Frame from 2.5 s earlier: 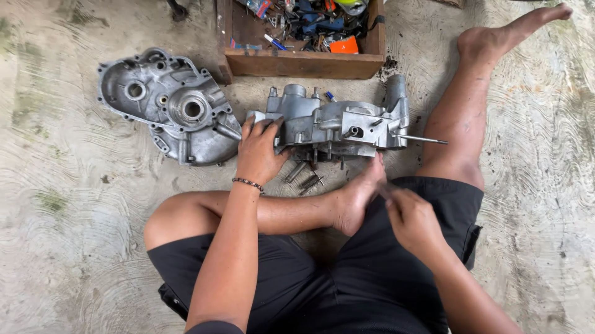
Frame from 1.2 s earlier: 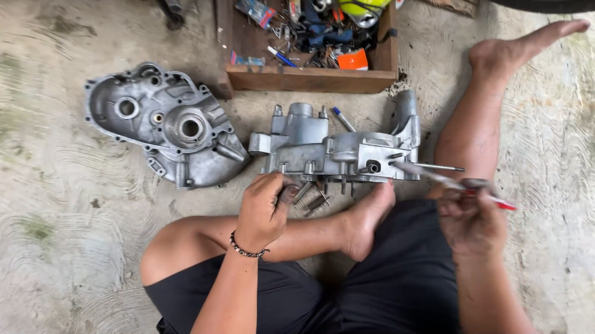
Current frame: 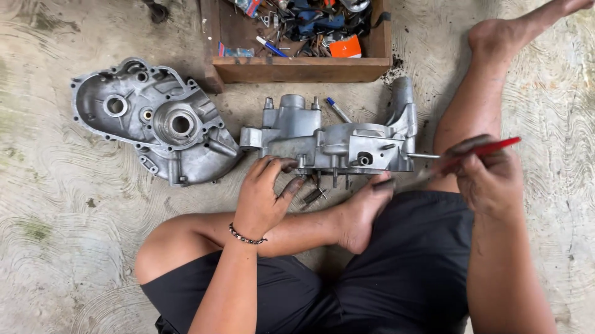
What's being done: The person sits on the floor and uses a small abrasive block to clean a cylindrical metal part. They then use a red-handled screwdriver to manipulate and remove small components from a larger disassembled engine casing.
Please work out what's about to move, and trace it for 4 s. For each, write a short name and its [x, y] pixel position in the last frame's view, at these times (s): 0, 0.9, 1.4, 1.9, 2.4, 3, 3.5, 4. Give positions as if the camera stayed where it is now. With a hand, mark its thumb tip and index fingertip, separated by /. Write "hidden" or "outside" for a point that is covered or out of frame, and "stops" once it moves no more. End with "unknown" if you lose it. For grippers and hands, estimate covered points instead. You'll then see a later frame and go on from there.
red-handled toothbrush: [456, 161] [489, 106] [474, 106] [429, 125] [440, 125] [462, 116] [437, 166] [423, 211]
left hand: [300, 180]/[293, 165] [299, 182]/[291, 155] [296, 176]/[289, 151] [294, 172]/[289, 151] [294, 177]/[288, 156] [293, 177]/[287, 158] [294, 177]/[287, 164] [296, 177]/[289, 164]
right hand: [468, 159]/[457, 150] [519, 93]/[512, 97] [481, 99]/[480, 108] [451, 117]/[464, 111] [468, 111]/[468, 122] [488, 106]/[490, 115] [454, 157]/[462, 172] [410, 214]/[416, 204]

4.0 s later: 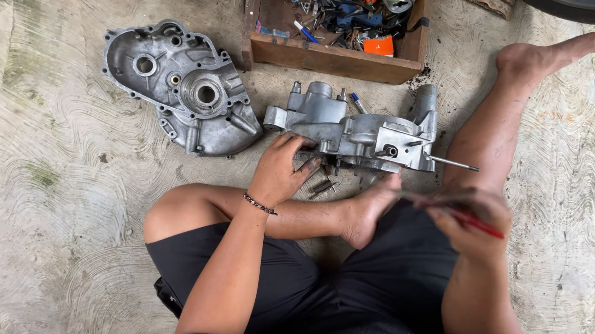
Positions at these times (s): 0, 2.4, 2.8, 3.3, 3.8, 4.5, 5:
red-handled toothbrush: [442, 208] [475, 203] [446, 171] [456, 158] [456, 143] [498, 197] [487, 175]
left hand: [318, 160]/[312, 146] [359, 212]/[368, 168] [364, 212]/[382, 180] [369, 216]/[380, 174] [369, 212]/[376, 170] [364, 203]/[376, 173] [371, 198]/[379, 175]
right hand: [429, 210]/[435, 201] [524, 228]/[493, 217] [461, 182]/[445, 177] [438, 157]/[434, 151] [431, 146]/[435, 142] [545, 224]/[517, 217] [525, 194]/[492, 178]

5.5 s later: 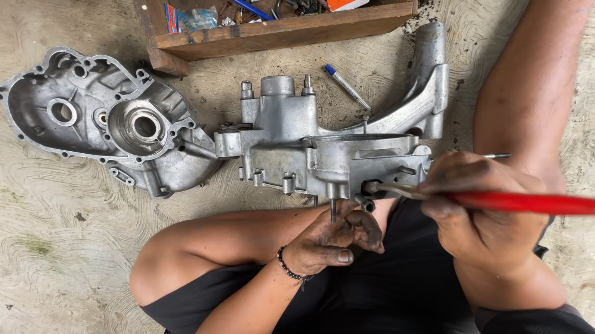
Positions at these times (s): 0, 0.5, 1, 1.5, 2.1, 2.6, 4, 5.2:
red-handled toothbrush: [474, 199] outside [534, 197] [423, 313] [279, 176] [302, 213] outside outside
short metal grinding bit: hidden [321, 194] [321, 194] [321, 194] [321, 194] [323, 187] [344, 313] [341, 307]
left hand: [351, 260]/[355, 223] [367, 280]/[381, 214] [335, 331]/[352, 233] [313, 288]/[302, 258] [239, 226]/[246, 214] [239, 232]/[250, 224] [335, 313]/[334, 305] [342, 312]/[334, 296]
right hand: [433, 196]/[431, 185] outside [555, 203]/[549, 205] [430, 329]/[420, 299] [338, 206]/[341, 195] [337, 188]/[333, 174] [354, 299]/[354, 287] [349, 293]/[352, 280]

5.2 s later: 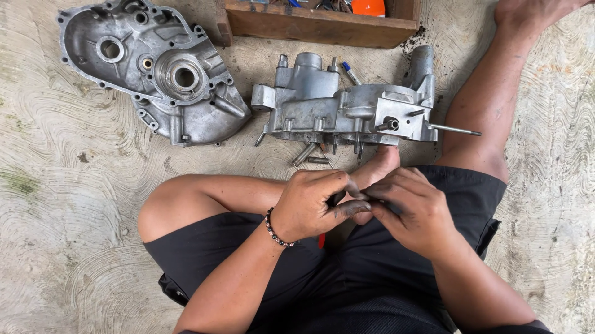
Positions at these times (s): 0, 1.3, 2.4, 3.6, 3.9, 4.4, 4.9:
red-handled toothbrush: [323, 234] [308, 218] [305, 210] [294, 209] [294, 211] [293, 208] [294, 233]
thin metal needle file: [326, 158] hidden hidden hidden hidden [325, 159] [350, 192]
short metal grinding bit: [364, 197] [440, 130] [366, 176] hidden hidden hidden hidden
left hand: [366, 200]/[358, 193] [337, 170]/[333, 162] [328, 156]/[324, 150] [310, 149]/[307, 132] [309, 149]/[307, 132] [302, 143]/[299, 128] [343, 182]/[344, 177]
right hand: [367, 197]/[368, 191] [444, 115]/[448, 116] [378, 170]/[379, 172] [329, 163]/[340, 162] [336, 159]/[341, 162] [335, 174]/[342, 170] [360, 215]/[361, 210]

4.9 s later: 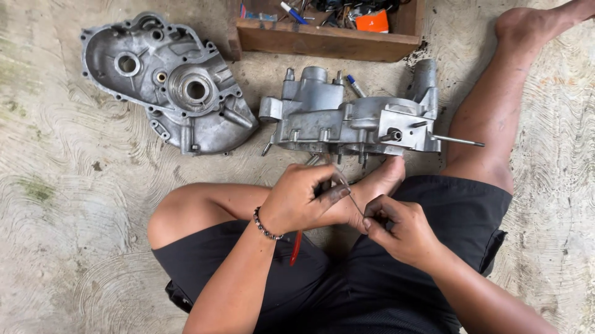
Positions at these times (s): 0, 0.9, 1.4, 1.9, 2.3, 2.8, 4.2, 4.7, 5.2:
red-handled toothbrush: [298, 239] [297, 216] [294, 215] [292, 215] [321, 230] [367, 198] stops
thin metal needle file: [353, 199] [448, 126] [443, 125] [438, 126] [443, 126] [436, 122] [430, 111] [433, 109] [489, 92]
left hand: [347, 188]/[347, 184] [320, 157]/[313, 130] [320, 157]/[313, 132] [321, 159]/[315, 139] [346, 203]/[335, 182] [418, 147]/[418, 132] [417, 126]/[417, 119] [414, 124]/[415, 124] [465, 115]/[451, 110]
right hand: [363, 222]/[364, 217] [455, 124]/[460, 123] [437, 126]/[437, 123] [430, 125]/[439, 127] [452, 124]/[450, 120] [438, 125]/[464, 133] [433, 116]/[447, 117] [437, 115]/[441, 115] [494, 80]/[488, 97]

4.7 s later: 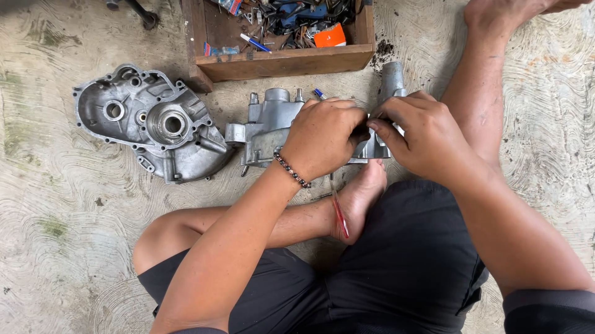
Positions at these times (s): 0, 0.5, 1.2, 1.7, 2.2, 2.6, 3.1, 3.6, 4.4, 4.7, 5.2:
thin metal needle file: [370, 118] [410, 96] [472, 126] [451, 158] [446, 194] [446, 203] [420, 139] [380, 143] [373, 144] [368, 130] [431, 95]
left hand: [356, 134]/[358, 133] [388, 122]/[375, 118] [358, 192]/[340, 195] [352, 211]/[345, 189] [386, 215]/[382, 210] [371, 216]/[369, 217] [319, 208]/[303, 217] [305, 209]/[300, 204] [308, 211]/[304, 208] [308, 213]/[305, 209] [310, 216]/[307, 211]
right hand: [375, 123]/[379, 122] [411, 84]/[411, 101] [513, 106]/[496, 119] [497, 136]/[486, 150] [500, 173]/[483, 185] [496, 191]/[480, 194] [435, 134]/[429, 139] [394, 137]/[398, 141] [376, 142]/[375, 140] [376, 125]/[374, 121] [421, 91]/[426, 100]

